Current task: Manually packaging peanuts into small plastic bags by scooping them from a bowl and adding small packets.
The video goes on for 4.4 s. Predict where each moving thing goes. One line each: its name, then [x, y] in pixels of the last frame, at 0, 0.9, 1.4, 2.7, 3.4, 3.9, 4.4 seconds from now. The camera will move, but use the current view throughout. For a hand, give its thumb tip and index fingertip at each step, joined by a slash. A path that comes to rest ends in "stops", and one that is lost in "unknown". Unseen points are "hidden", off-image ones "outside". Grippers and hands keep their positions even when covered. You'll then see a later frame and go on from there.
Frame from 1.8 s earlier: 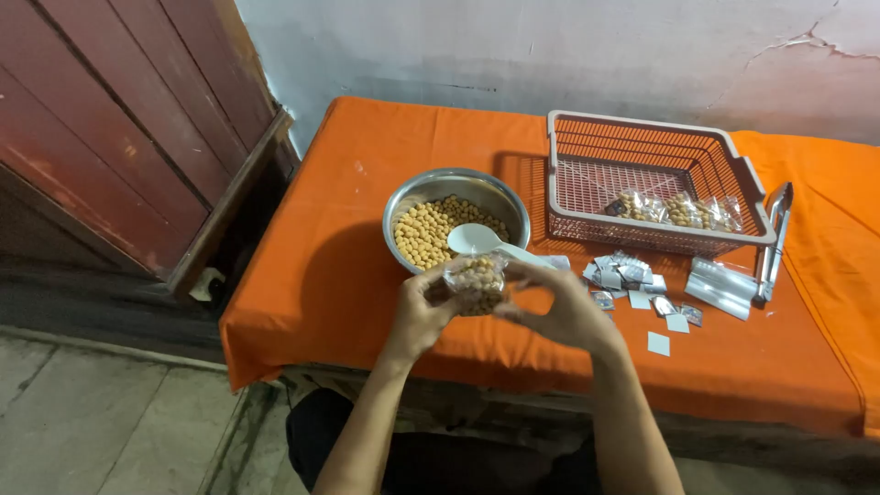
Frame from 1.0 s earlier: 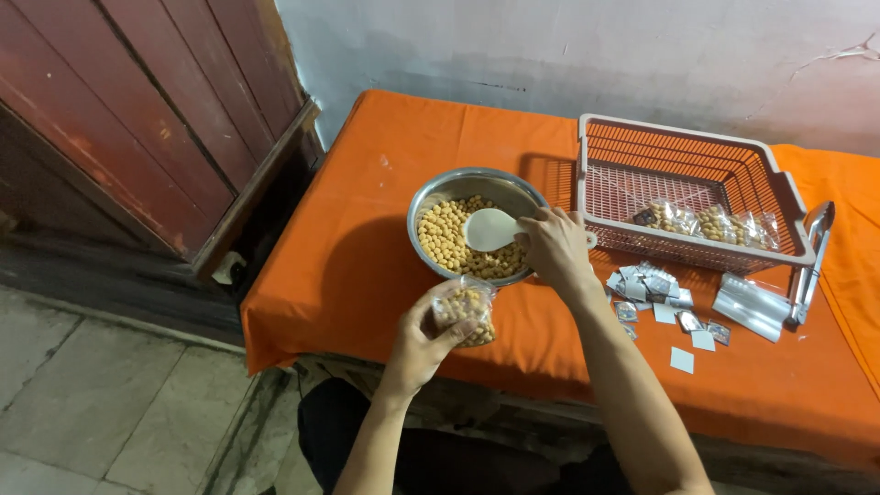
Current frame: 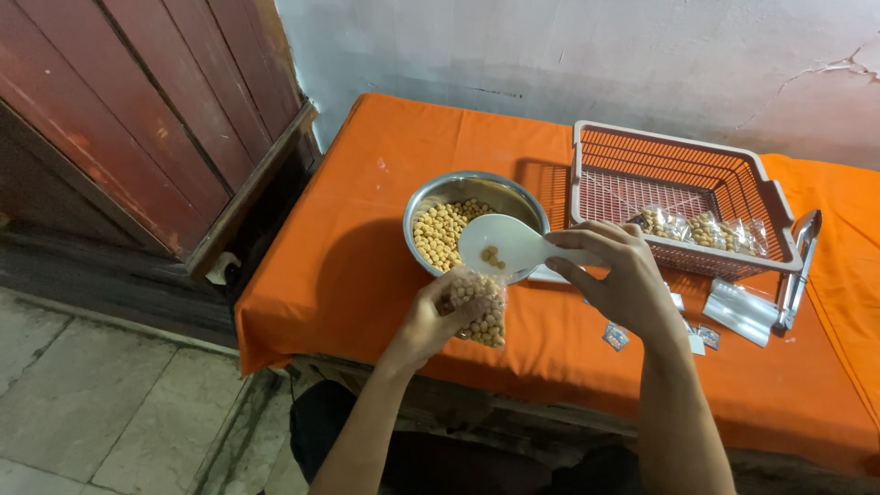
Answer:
clear plastic bag of peanuts: [478, 308] [469, 315] [472, 310] [471, 319] [500, 330] [502, 330] [510, 340]
white plastic spoon: [527, 247] [499, 237] [521, 231] [506, 246] stops
left hand: [493, 298]/[482, 274] [496, 324]/[482, 279] [499, 315]/[487, 274] [489, 330]/[476, 283] [521, 344]/[515, 316] [521, 345]/[510, 316] [520, 356]/[515, 329]
right hand: [552, 262]/[549, 246] [511, 246]/[511, 232] [536, 246]/[538, 234] [507, 277]/[505, 253] [504, 287]/[495, 277] [536, 311]/[532, 252] [556, 270]/[547, 257]

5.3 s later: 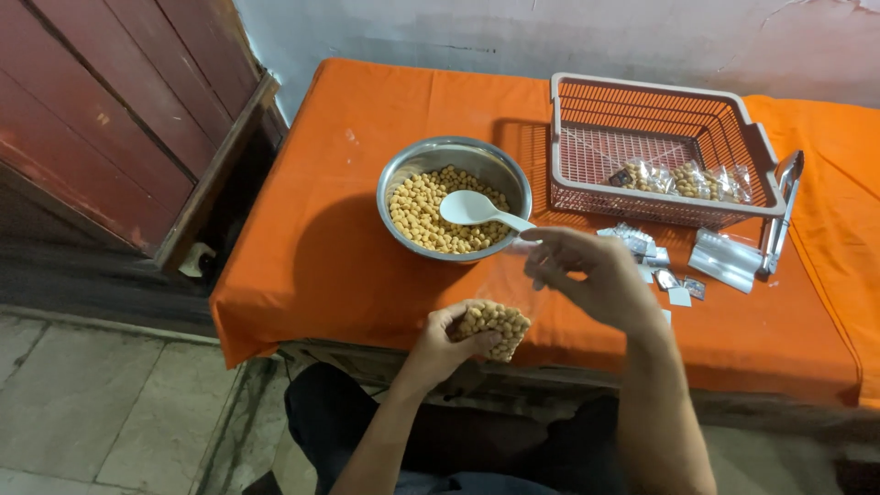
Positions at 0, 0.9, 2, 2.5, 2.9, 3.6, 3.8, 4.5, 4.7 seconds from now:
clear plastic bag of peanuts: [494, 326] [489, 334] [484, 325] [497, 327] [506, 333] [510, 335] [516, 340] [527, 296] [520, 277]
left hand: [506, 340]/[499, 310] [499, 350]/[493, 320] [507, 340]/[492, 293] [506, 343]/[501, 312] [517, 353]/[502, 322] [526, 365]/[487, 299] [527, 390]/[489, 278] [516, 315]/[501, 271] [522, 302]/[496, 261]
right hand: [536, 274]/[524, 235] [540, 280]/[533, 245] [477, 377]/[491, 315] [519, 381]/[509, 316] [496, 372]/[516, 281] [497, 362]/[508, 320] [508, 361]/[517, 325] [515, 314]/[525, 298] [527, 295]/[552, 256]

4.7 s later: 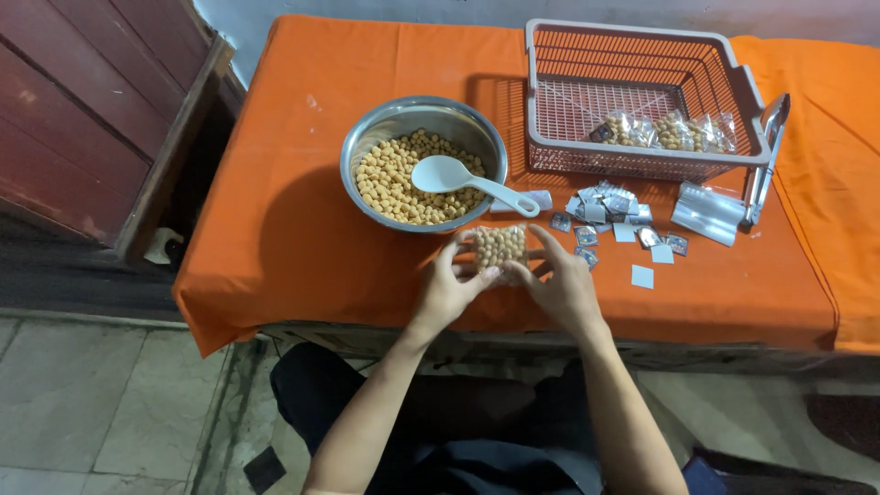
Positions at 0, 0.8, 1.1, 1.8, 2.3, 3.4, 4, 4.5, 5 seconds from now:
clear plastic bag of peanuts: [500, 247] [477, 262] [479, 260] [509, 256] stops
small dark square label: hidden hidden hidden hidden hidden [663, 253] [542, 303] [521, 316] [517, 315]
left hand: [503, 273]/[475, 232] [472, 289]/[471, 236] [474, 287]/[472, 232] [502, 291]/[500, 253] [502, 288]/[493, 249] [519, 289]/[507, 250] [533, 278]/[543, 277] [521, 295]/[525, 299] [516, 295]/[519, 296]
right hand: [508, 265]/[533, 223] [475, 270]/[476, 237] [490, 274]/[487, 245] [557, 265]/[558, 251] [657, 253]/[674, 246] [650, 264]/[679, 246] [541, 316]/[556, 282] [526, 319]/[527, 298] [509, 336]/[517, 310]

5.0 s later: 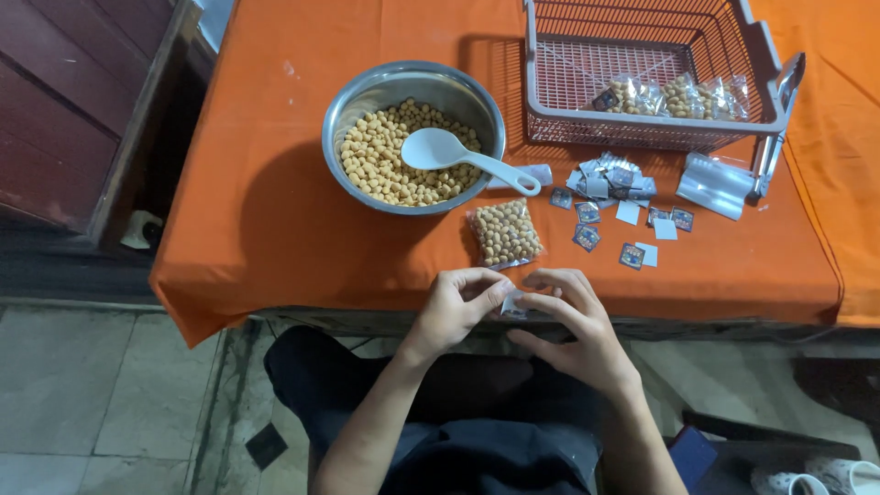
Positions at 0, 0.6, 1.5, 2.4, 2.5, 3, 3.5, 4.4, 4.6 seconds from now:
clear plastic bag of peanuts: [505, 232] [505, 232] [505, 232] [505, 232] [505, 232] [501, 236] [505, 240] [641, 83] [612, 61]
small dark square label: [516, 304] [635, 283] [524, 269] [502, 231] [501, 232] [499, 235] [498, 235] [634, 87] hidden
white square label backing: [507, 301] [545, 287] [600, 267] stops
left hand: [514, 281]/[518, 281] [597, 250]/[609, 226] [518, 276]/[515, 247] [494, 243]/[494, 222] [493, 244]/[495, 222] [493, 250]/[486, 220] [500, 268]/[478, 216] [496, 264]/[477, 217] [494, 261]/[472, 218]
right hand: [508, 326]/[516, 299] [636, 287]/[637, 280] [525, 277]/[529, 276] [508, 236]/[514, 235] [506, 236]/[515, 235] [509, 224]/[529, 204] [507, 247]/[491, 204] [632, 92]/[652, 50] [599, 66]/[620, 49]

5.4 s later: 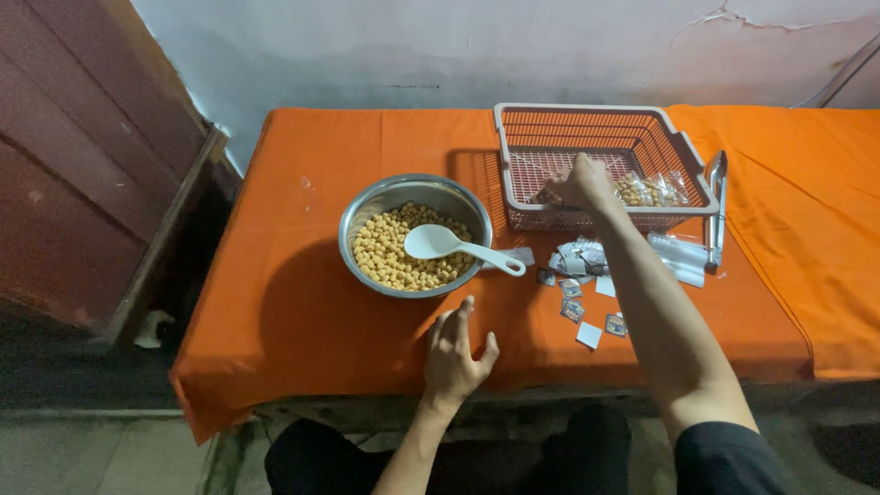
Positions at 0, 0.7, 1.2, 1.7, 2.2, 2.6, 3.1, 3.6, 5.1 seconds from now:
empty clear plastic bag: hidden [671, 254] [681, 247] [511, 337] [475, 344] [472, 341] [456, 349] [445, 378] [478, 391]
left hand: [492, 334]/[474, 298] [486, 337]/[470, 305] [488, 340]/[481, 317] [498, 348]/[496, 334] [439, 348]/[441, 337] [411, 335]/[410, 334] [390, 347]/[377, 338] [472, 375]/[468, 368] [455, 399]/[462, 386]
right hand: [547, 181]/[571, 168] [674, 273]/[672, 272] [715, 248]/[698, 253] [554, 331]/[537, 332] [523, 324]/[518, 319] [525, 316]/[531, 334] [512, 325]/[512, 333] [472, 399]/[479, 385] [488, 391]/[491, 357]

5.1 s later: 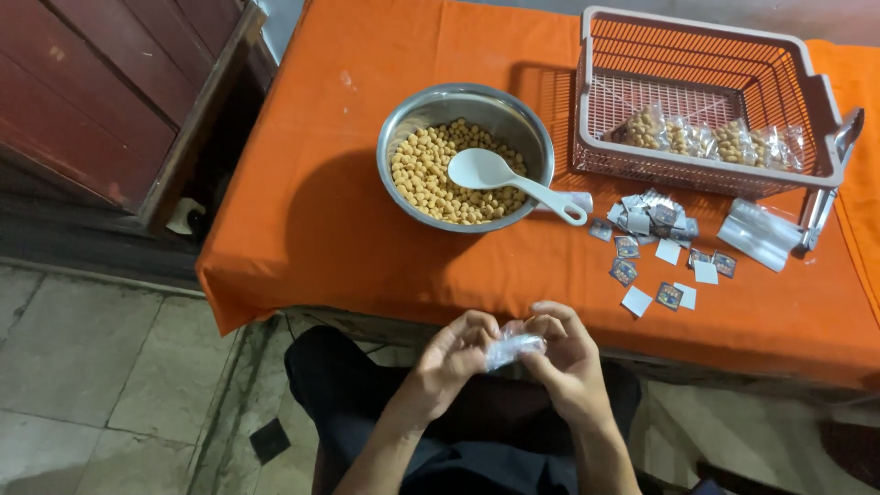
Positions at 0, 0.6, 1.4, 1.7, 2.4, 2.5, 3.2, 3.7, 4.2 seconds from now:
empty clear plastic bag: [512, 346] [495, 323] [495, 322] [488, 329] [490, 334] [490, 330] [484, 339] [488, 342] [482, 337]
left hand: [487, 353]/[495, 339] [473, 344]/[472, 339] [496, 346]/[482, 335] [490, 341]/[466, 317] [485, 356]/[482, 350] [476, 348]/[480, 328] [483, 348]/[475, 362] [477, 356]/[472, 328] [469, 363]/[465, 328]
right hand: [522, 348]/[531, 312] [522, 335]/[527, 339] [526, 329]/[532, 340] [520, 337]/[512, 325] [527, 335]/[526, 335] [522, 338]/[528, 330] [512, 341]/[513, 341] [512, 342]/[518, 325] [525, 349]/[510, 315]

